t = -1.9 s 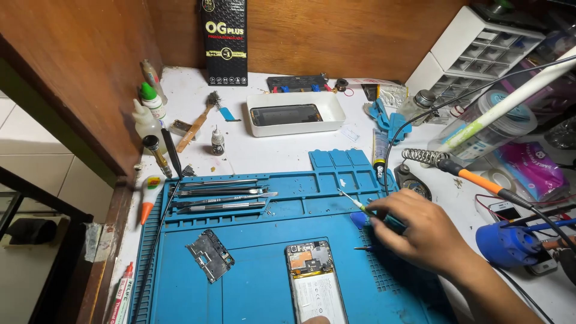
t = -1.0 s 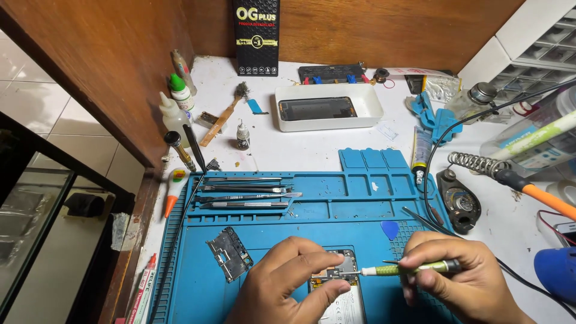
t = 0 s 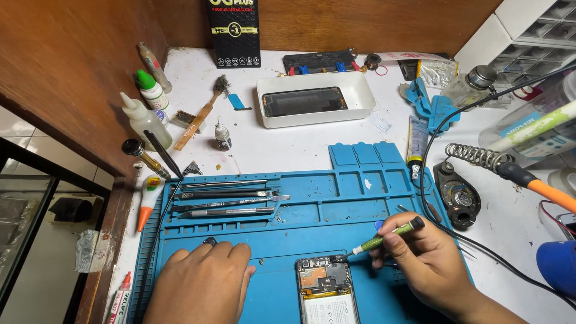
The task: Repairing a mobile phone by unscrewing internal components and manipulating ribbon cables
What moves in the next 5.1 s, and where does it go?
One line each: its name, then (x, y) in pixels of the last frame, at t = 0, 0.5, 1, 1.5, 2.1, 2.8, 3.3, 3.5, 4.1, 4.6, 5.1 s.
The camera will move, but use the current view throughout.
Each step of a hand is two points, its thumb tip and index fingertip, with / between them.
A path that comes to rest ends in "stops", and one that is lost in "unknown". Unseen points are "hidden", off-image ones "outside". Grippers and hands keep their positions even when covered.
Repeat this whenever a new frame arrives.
green precision screwdriver: (380, 240) (378, 241) (376, 242) (376, 245) (374, 243) (375, 243) (375, 253) (367, 258) (358, 257) (364, 248) (365, 237)
right hand: (390, 237)/(381, 236) (386, 239)/(378, 238) (384, 242)/(376, 239) (382, 248)/(374, 244) (382, 243)/(376, 239) (379, 246)/(374, 240) (375, 258)/(371, 252) (362, 266)/(360, 261) (371, 255)/(350, 229) (376, 246)/(363, 224) (377, 234)/(371, 199)

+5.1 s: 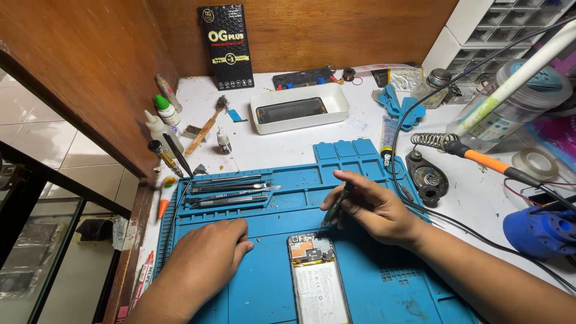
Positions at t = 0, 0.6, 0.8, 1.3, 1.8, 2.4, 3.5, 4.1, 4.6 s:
green precision screwdriver: (335, 208) (329, 213) (331, 210) (324, 207) (325, 215) (321, 226) (322, 214) (314, 225) (314, 227)
left hand: (251, 245)/(238, 246) (250, 246)/(237, 245) (250, 246)/(238, 245) (250, 246)/(239, 246) (323, 229)/(320, 206) (324, 220)/(335, 212) (261, 261)/(260, 257) (261, 263)/(258, 258) (279, 307)/(290, 296)
right hand: (346, 206)/(335, 176) (341, 207)/(324, 200) (345, 194)/(333, 182) (327, 216)/(314, 211) (321, 231)/(315, 227) (324, 229)/(314, 221) (322, 219)/(331, 209) (320, 221)/(326, 219) (326, 223)/(321, 224)

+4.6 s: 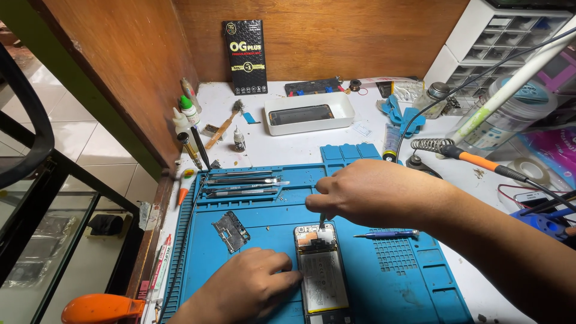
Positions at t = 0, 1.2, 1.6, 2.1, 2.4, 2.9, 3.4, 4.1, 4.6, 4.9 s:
green precision screwdriver: (324, 213) (326, 213) (324, 215) (325, 214) (331, 218) (375, 233) (357, 245) (371, 220) (370, 209) (375, 211)
left hand: (289, 284)/(300, 276) (291, 287)/(301, 276) (293, 287)/(303, 274) (291, 291)/(302, 278) (288, 299)/(301, 290) (287, 294)/(303, 287) (292, 257)/(279, 261) (275, 273)/(276, 271) (275, 263)/(277, 269) (275, 271)/(279, 272)
right hand: (335, 210)/(330, 210) (327, 217)/(331, 206) (333, 213)/(336, 217) (326, 220)/(335, 212) (334, 223)/(344, 215) (387, 256)/(377, 230) (361, 256)/(371, 255) (378, 229)/(366, 215) (371, 232)/(358, 222) (352, 247)/(343, 239)

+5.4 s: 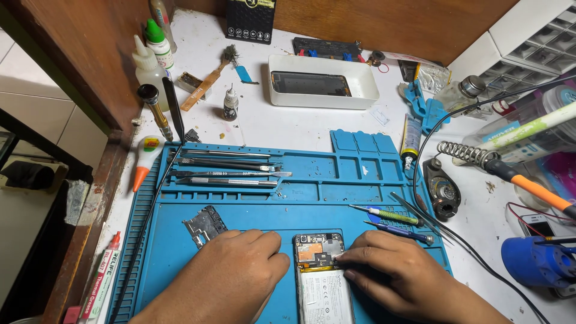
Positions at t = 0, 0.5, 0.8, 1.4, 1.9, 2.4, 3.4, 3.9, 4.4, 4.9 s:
left hand: (263, 275)/(268, 277) (268, 270)/(265, 273) (269, 272)/(266, 273) (267, 273)/(267, 274) (268, 271)/(268, 273) (272, 270)/(268, 274) (274, 270)/(269, 274) stops

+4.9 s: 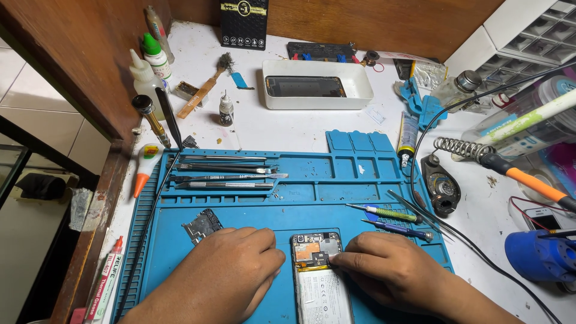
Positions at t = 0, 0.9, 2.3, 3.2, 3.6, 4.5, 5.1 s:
opened phone with exposed battery: (321, 283) (323, 291) (331, 297) (333, 292) stops
left hand: (275, 269)/(266, 275) (295, 295)/(293, 230) outside/(314, 240) outside/(316, 237) stops
right hand: (348, 273)/(332, 258) (354, 313)/(328, 251) outside/(340, 267) outside/(336, 270) outside/(334, 271) (352, 312)/(337, 270) (350, 311)/(337, 268)

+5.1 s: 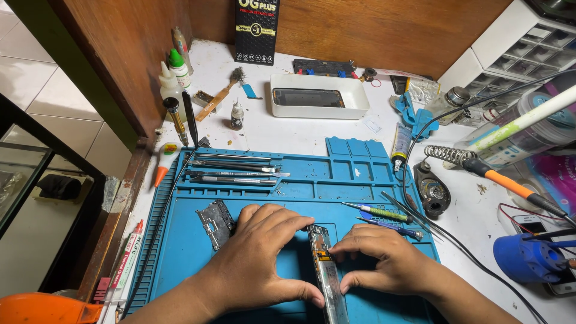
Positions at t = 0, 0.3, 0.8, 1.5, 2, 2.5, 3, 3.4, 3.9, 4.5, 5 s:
right hand: (342, 292)/(331, 254) (342, 292)/(331, 255) (342, 292)/(330, 255) (341, 291)/(330, 258) (345, 289)/(332, 255) (343, 280)/(330, 256) (342, 270)/(329, 254) stops

